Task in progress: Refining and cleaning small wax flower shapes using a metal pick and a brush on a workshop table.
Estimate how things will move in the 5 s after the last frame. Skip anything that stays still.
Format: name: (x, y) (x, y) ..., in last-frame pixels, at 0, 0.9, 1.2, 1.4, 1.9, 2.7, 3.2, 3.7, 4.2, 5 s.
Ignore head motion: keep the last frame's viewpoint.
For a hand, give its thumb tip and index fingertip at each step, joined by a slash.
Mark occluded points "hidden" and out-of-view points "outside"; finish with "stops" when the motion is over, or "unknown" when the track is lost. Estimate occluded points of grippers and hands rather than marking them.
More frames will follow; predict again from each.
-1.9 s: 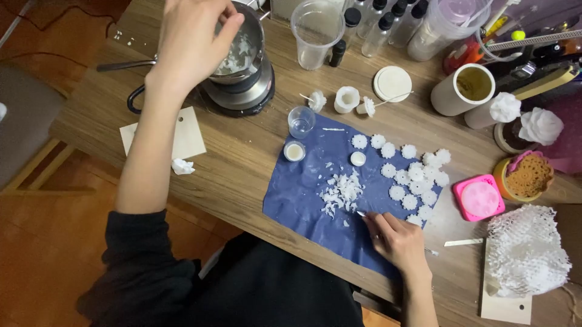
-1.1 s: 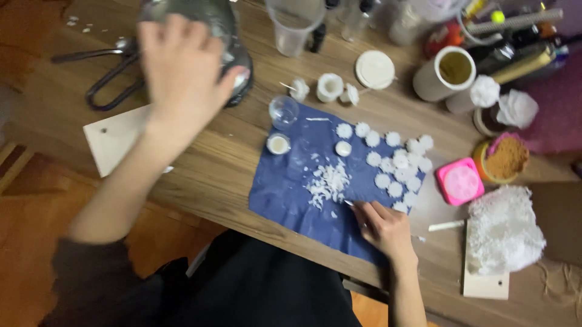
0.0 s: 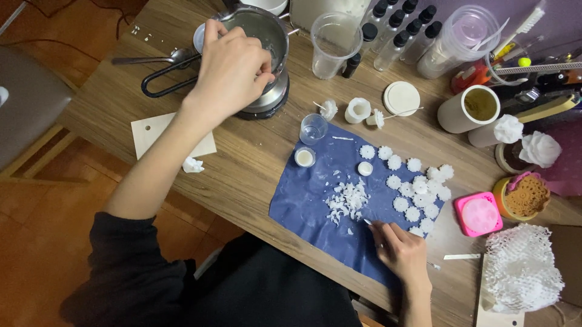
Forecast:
thin translucent white wax sheet: (199, 37) hidden hidden hidden hidden (263, 67) (251, 40) (254, 27) stops
left hand: (275, 76)/(262, 79) (258, 60)/(254, 55) (253, 62)/(251, 62) (252, 63)/(252, 63) (250, 59)/(246, 61) (235, 43)/(236, 48) (227, 18)/(226, 21) outside/(220, 4) outside/(238, 10) outside/(243, 6)

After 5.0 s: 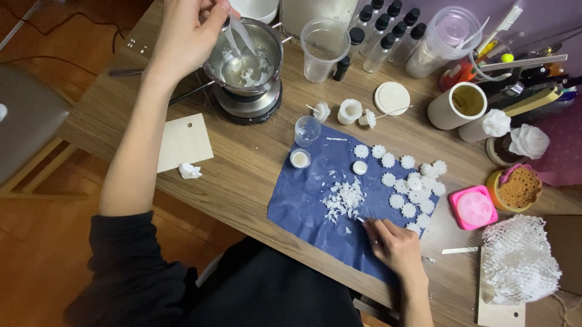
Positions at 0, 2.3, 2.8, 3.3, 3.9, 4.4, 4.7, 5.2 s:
thin translucent white wax sheet: (242, 35) (255, 32) (247, 28) (274, 49) (321, 101) (360, 142) (383, 167) (382, 175)
long metal pick: (362, 220) hidden hidden hidden hidden (407, 177) (404, 177) hidden
left hand: (226, 2)/(232, 17) (230, 12)/(240, 25) (219, 18)/(234, 31) (272, 9)/(275, 23) (391, 135)/(381, 137) (397, 150)/(390, 153) (392, 147)/(386, 149) (379, 145)/(379, 145)

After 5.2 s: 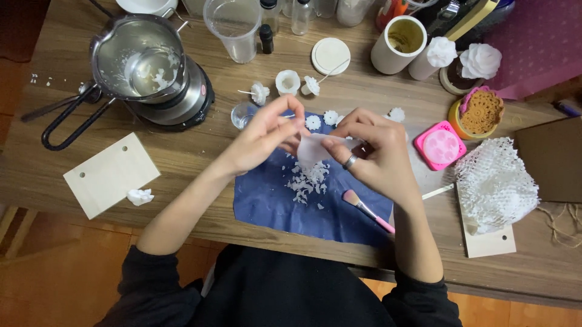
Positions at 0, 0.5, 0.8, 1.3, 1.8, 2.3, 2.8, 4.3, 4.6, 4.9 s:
thin translucent white wax sheet: (314, 150) (325, 167) (323, 156) (313, 141) (310, 140) (315, 146) (338, 172) (357, 196) (356, 196) (357, 191)
long metal pick: hidden hidden hidden (395, 149) (397, 153) (391, 188) (373, 252) (412, 233) (411, 229) (414, 224)
pink-handled brush: (368, 211) (368, 211) (368, 211) (368, 211) (368, 211) (368, 211) (369, 216) (443, 207) stops
left hand: (303, 118)/(307, 117) (323, 175)/(319, 183) (327, 151)/(340, 157) (312, 140)/(320, 139) (305, 141)/(320, 128) (313, 147)/(322, 141) (339, 177)/(348, 166) (350, 225)/(345, 180) (351, 240)/(360, 214) (355, 252)/(354, 218)
right hand: (325, 141)/(329, 147) (318, 165)/(323, 166) (342, 130)/(350, 106) (409, 135)/(382, 86) (414, 117)/(403, 77) (354, 140)/(359, 138) (370, 220)/(381, 217) (378, 207)/(382, 194) (379, 205)/(384, 194) (387, 194)/(391, 188)

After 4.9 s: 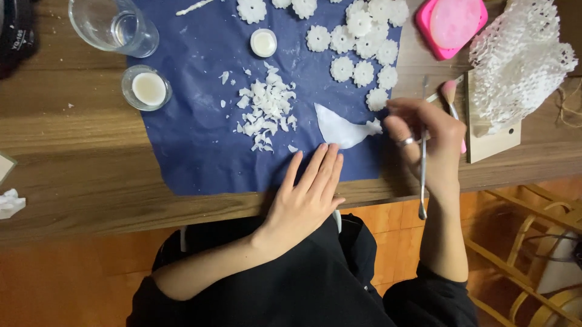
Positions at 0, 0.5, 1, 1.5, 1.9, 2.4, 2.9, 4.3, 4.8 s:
long metal pick: (424, 153) (419, 118) (430, 88) (421, 89) (418, 93) (424, 89) (430, 92) (430, 106) (422, 136)
left hand: (346, 196)/(342, 157) (348, 190)/(343, 143) (352, 184)/(346, 132) (350, 185)/(344, 134) (348, 184)/(344, 134) (348, 184)/(345, 133) (354, 189)/(346, 132) (345, 182)/(347, 119) (339, 178)/(337, 113)
right hand: (385, 117)/(388, 105) (377, 99)/(367, 82) (360, 105)/(352, 107) (352, 113)/(348, 114) (349, 114)/(344, 116) (352, 109)/(348, 111) (355, 106)/(354, 109) (357, 111)/(356, 111) (362, 123)/(355, 115)

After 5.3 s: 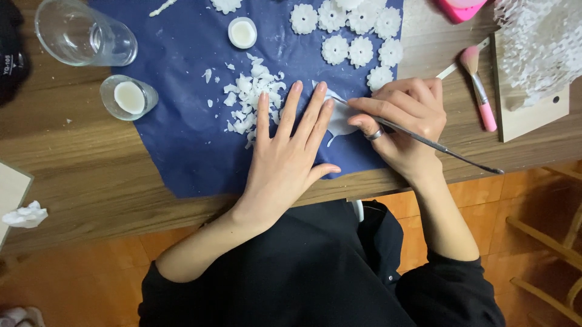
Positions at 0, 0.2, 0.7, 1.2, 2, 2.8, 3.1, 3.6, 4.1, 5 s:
long metal pick: (418, 137) (416, 138) (413, 145) (411, 148) (420, 149) (410, 162) (406, 165) (404, 168) (403, 172) (440, 164)
left hand: (340, 168)/(332, 98) (340, 168)/(332, 98) (339, 167)/(332, 97) (338, 168)/(332, 97) (338, 168)/(331, 98) (340, 171)/(352, 109) (348, 170)/(345, 102) (348, 170)/(348, 103) (347, 171)/(347, 103) (350, 176)/(357, 111)
right hand: (354, 118)/(352, 103) (354, 120)/(353, 104) (355, 124)/(354, 107) (356, 127)/(356, 111) (364, 123)/(364, 114) (362, 136)/(365, 118) (360, 136)/(365, 120) (360, 133)/(365, 124) (364, 136)/(367, 127) (382, 138)/(383, 128)

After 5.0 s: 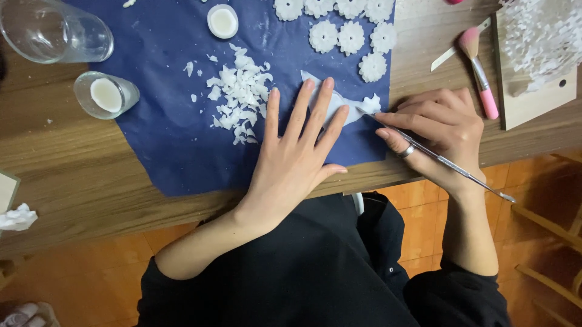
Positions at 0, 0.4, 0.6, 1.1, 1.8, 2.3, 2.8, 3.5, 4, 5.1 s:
long metal pick: (436, 155) (423, 166) (420, 170) (416, 178) (417, 180) (406, 179) (413, 178) (423, 168) (416, 165) (414, 163)
left hand: (344, 169)/(349, 101) (344, 169)/(348, 102) (344, 169)/(348, 102) (344, 171)/(348, 103) (352, 177)/(358, 111) stops
right hand: (376, 129)/(377, 119) (376, 128)/(377, 122) (376, 130)/(376, 125) (377, 136)/(376, 131) (379, 137)/(377, 133) (377, 139)/(377, 136) (385, 141)/(381, 136) (392, 136)/(388, 133) (382, 136)/(379, 129) (379, 138)/(379, 126)

